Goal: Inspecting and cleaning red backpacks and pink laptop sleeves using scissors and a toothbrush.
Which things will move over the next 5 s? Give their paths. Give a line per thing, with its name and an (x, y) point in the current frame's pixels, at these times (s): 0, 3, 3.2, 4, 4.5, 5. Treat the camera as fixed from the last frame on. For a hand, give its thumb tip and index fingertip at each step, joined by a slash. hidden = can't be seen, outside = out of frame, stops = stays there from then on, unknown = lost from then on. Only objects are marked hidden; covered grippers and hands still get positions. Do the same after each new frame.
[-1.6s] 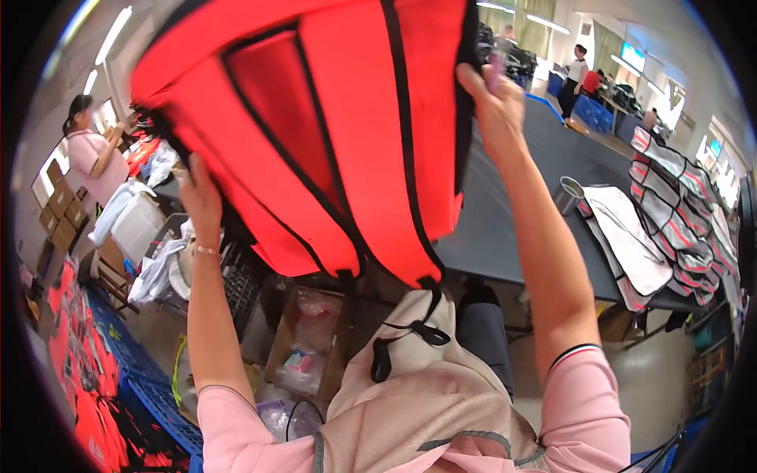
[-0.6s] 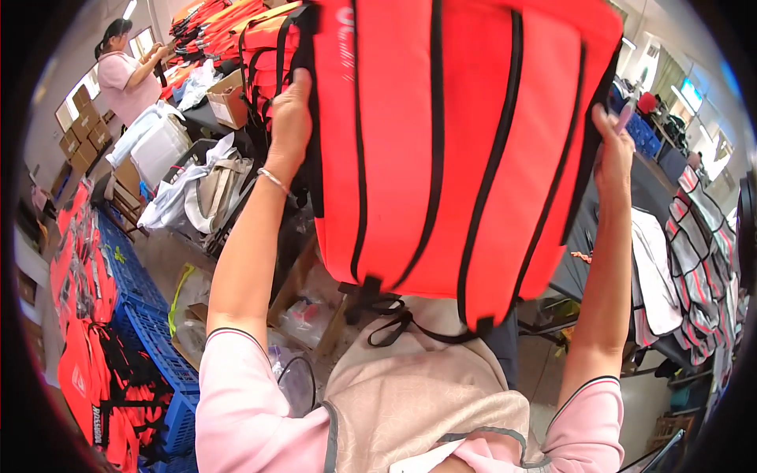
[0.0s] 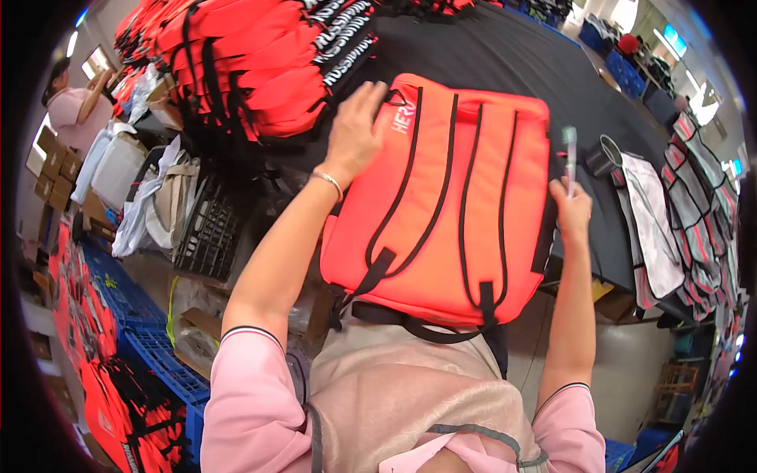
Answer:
red backpack with black trim: (444, 201) (90, 373) hidden hidden hidden hidden
green and white toothbrush: (570, 166) hidden (522, 50) (642, 207) (684, 216) hidden
pink patterned sleeve with red interior: (651, 227) (651, 227) (651, 227) (646, 225) (660, 232) (726, 216)
left hand: (388, 115)/(379, 84) (185, 142)/(190, 132) (251, 230)/(244, 219) (379, 244)/(381, 244) (391, 245)/(394, 244) (416, 248)/(422, 249)
right hand: (553, 182)/(558, 181) (490, 9)/(479, 5) (519, 78)/(512, 83) (621, 223)/(635, 224) (673, 225)/(675, 231) unknown

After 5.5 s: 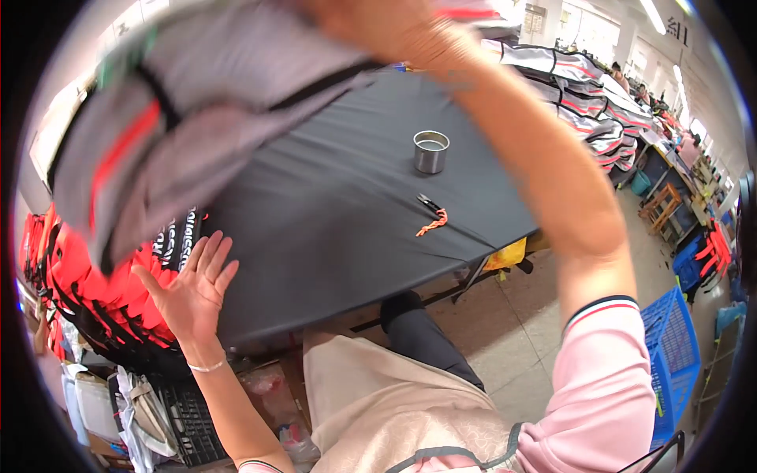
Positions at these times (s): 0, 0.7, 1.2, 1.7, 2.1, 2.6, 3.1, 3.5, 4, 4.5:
green and white toothbrush: (561, 119) (356, 249) (468, 186) stops
pink patterned sleeve with red interior: (201, 112) (286, 252) (289, 257) (290, 258) (286, 262) (260, 245) (279, 211) (271, 233) (305, 258) (302, 279)
black thread scissors with orange cord: (431, 205) (431, 205) (431, 205) (445, 205) (298, 324) (238, 265) (254, 211) (270, 170) (322, 300) (290, 196)
left hand: (147, 258)/(204, 231) (239, 336)/(240, 331) (230, 340)/(235, 327) (259, 355)/(262, 350) (296, 346)/(302, 334) (281, 308)/(282, 299) (252, 280)/(256, 282) (262, 334)/(264, 330) (250, 309)/(242, 302) (243, 358)/(230, 352)
right hand: (286, 9)/outside (391, 244)/(367, 236) (479, 199)/(483, 187) (454, 204)/(454, 195) (322, 345)/(306, 312) (256, 288)/(264, 277) (260, 278)/(252, 266) (295, 193)/(290, 185) (337, 329)/(331, 308) (302, 204)/(295, 201)

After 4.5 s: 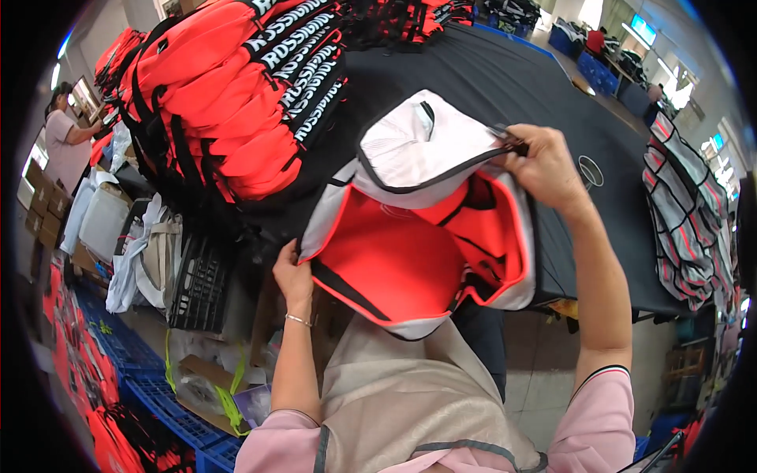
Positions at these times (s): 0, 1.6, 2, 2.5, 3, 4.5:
pink patterned sleeve with red interior: (420, 213) (436, 218) (439, 241) (439, 240) (437, 242) (433, 239)
black thread scissors with orange cord: (509, 141) (378, 243) (418, 243) (391, 278) (375, 276) (425, 277)
left hand: (308, 252)/(297, 239) (327, 253)/(335, 239) (344, 258)/(353, 254) (361, 288)/(364, 265) (364, 287)/(367, 262) (373, 285)/(377, 276)
right hand: (501, 153)/(496, 146) (370, 252)/(370, 235) (421, 251)/(419, 234) (404, 289)/(409, 273) (395, 289)/(397, 273) (424, 283)/(430, 274)

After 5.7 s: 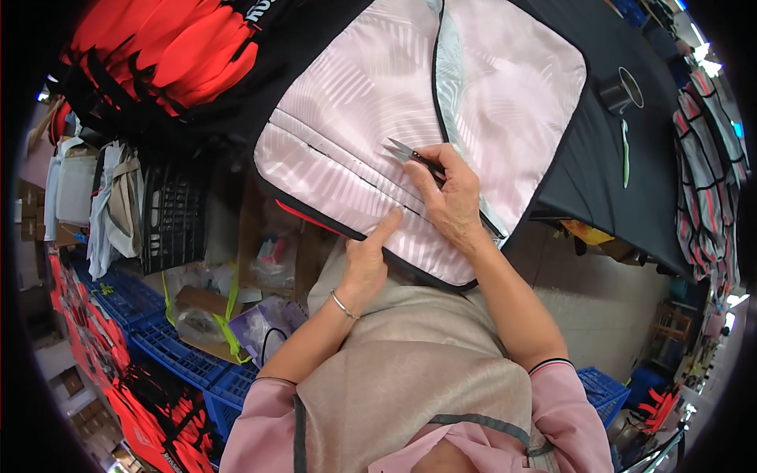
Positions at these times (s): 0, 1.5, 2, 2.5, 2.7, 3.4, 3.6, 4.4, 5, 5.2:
pink patterned sleeve with red interior: (420, 130) (407, 127) (401, 122) (402, 125) (402, 127) (403, 128) (404, 119) (399, 118) (416, 111) (408, 104)
black thread scissors with orange cord: (416, 158) (446, 168) (480, 196) (451, 221) (451, 221) (454, 213) (464, 208) (438, 77) (450, 84) (458, 79)
left hand: (399, 215)/(389, 197) (363, 186)/(367, 173) (411, 223)/(404, 201) (410, 221)/(421, 209) (411, 221)/(421, 208) (412, 218)/(418, 203) (407, 217)/(411, 201) (451, 303)/(460, 267) (323, 134)/(307, 92) (391, 258)/(408, 232)
right hand: (411, 166)/(422, 157) (439, 178)/(454, 166) (463, 200)/(473, 184) (453, 233)/(466, 216) (453, 231)/(467, 216) (454, 224)/(468, 214) (463, 218)/(466, 210) (430, 81)/(445, 73) (441, 88)/(452, 79) (447, 79)/(446, 78)

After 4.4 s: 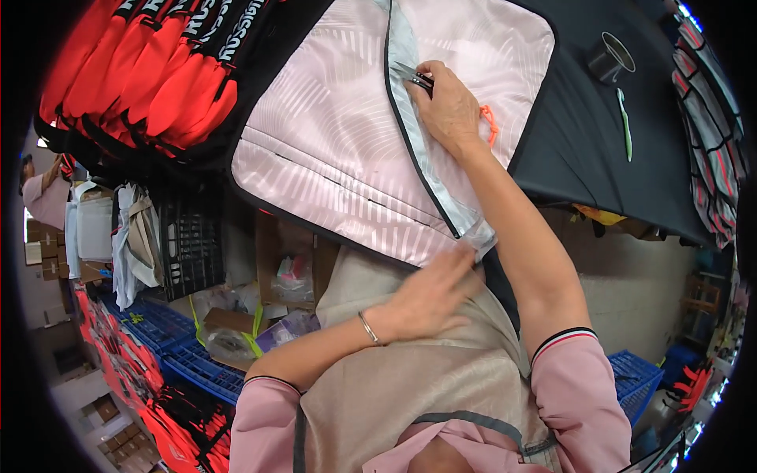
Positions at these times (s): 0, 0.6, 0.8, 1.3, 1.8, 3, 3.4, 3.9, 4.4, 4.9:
green and white toothbrush: (626, 124) (626, 124) (626, 124) (626, 124) (657, 110) (637, 75) (610, 43) (480, 32) (418, 33) (398, 33)
pink patterned sleeve with red interior: (393, 124) (408, 115) (397, 110) (405, 107) (384, 109) (384, 123) (419, 112) (408, 122) (415, 116) (419, 115)
black thread scissors with orange cord: (418, 79) (431, 84) (438, 77) (576, 86) stops
left hand: (459, 304)/(465, 268) (311, 155)/(289, 117) (392, 266)/(407, 238) (262, 187)/(210, 187) (236, 186)/(216, 178) (242, 196)/(227, 182) (251, 135)/(219, 102) (368, 35)/(390, 33) (360, 46)/(343, 29) (349, 55)/(334, 56)
right hand: (411, 85)/(425, 74) (423, 90)/(433, 78) (425, 80)/(426, 79) (586, 101)/(598, 89) (657, 128)/(655, 126) (644, 94)/(643, 95) (617, 70)/(611, 60) (487, 63)/(484, 56) (450, 56)/(441, 44) (430, 50)/(424, 46)

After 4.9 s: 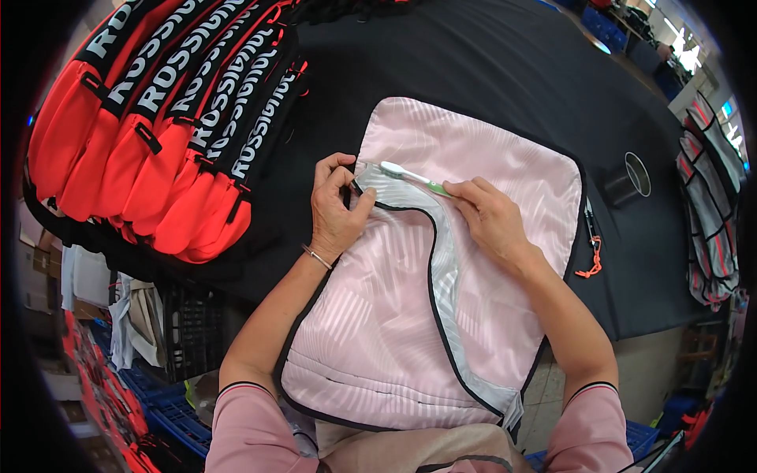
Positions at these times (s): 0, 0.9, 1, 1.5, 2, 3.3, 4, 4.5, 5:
green and white toothbrush: (426, 182) (477, 284) (482, 308) (487, 350) (496, 364) (561, 369) (614, 345) (588, 339) (585, 164)
pink patterned sleeve with red interior: (435, 263) (439, 283) (437, 284) (435, 288) (442, 299) (436, 295) (312, 216) (382, 251) (392, 261)
left hand: (369, 191)/(354, 191) (357, 201)/(341, 208) (352, 203)/(337, 212) (345, 207)/(330, 216) (429, 369)/(458, 355) (414, 424)/(442, 412) (190, 360)/(189, 321) (275, 338)/(300, 319) (310, 369)/(271, 339)
right hand: (456, 199)/(449, 191) (497, 326)/(494, 296) (497, 348)/(495, 321) (506, 387)/(500, 362) (523, 395)/(517, 370) (580, 380)/(577, 369) (605, 365)/(607, 352) (585, 354)/(584, 342) (565, 196)/(582, 177)

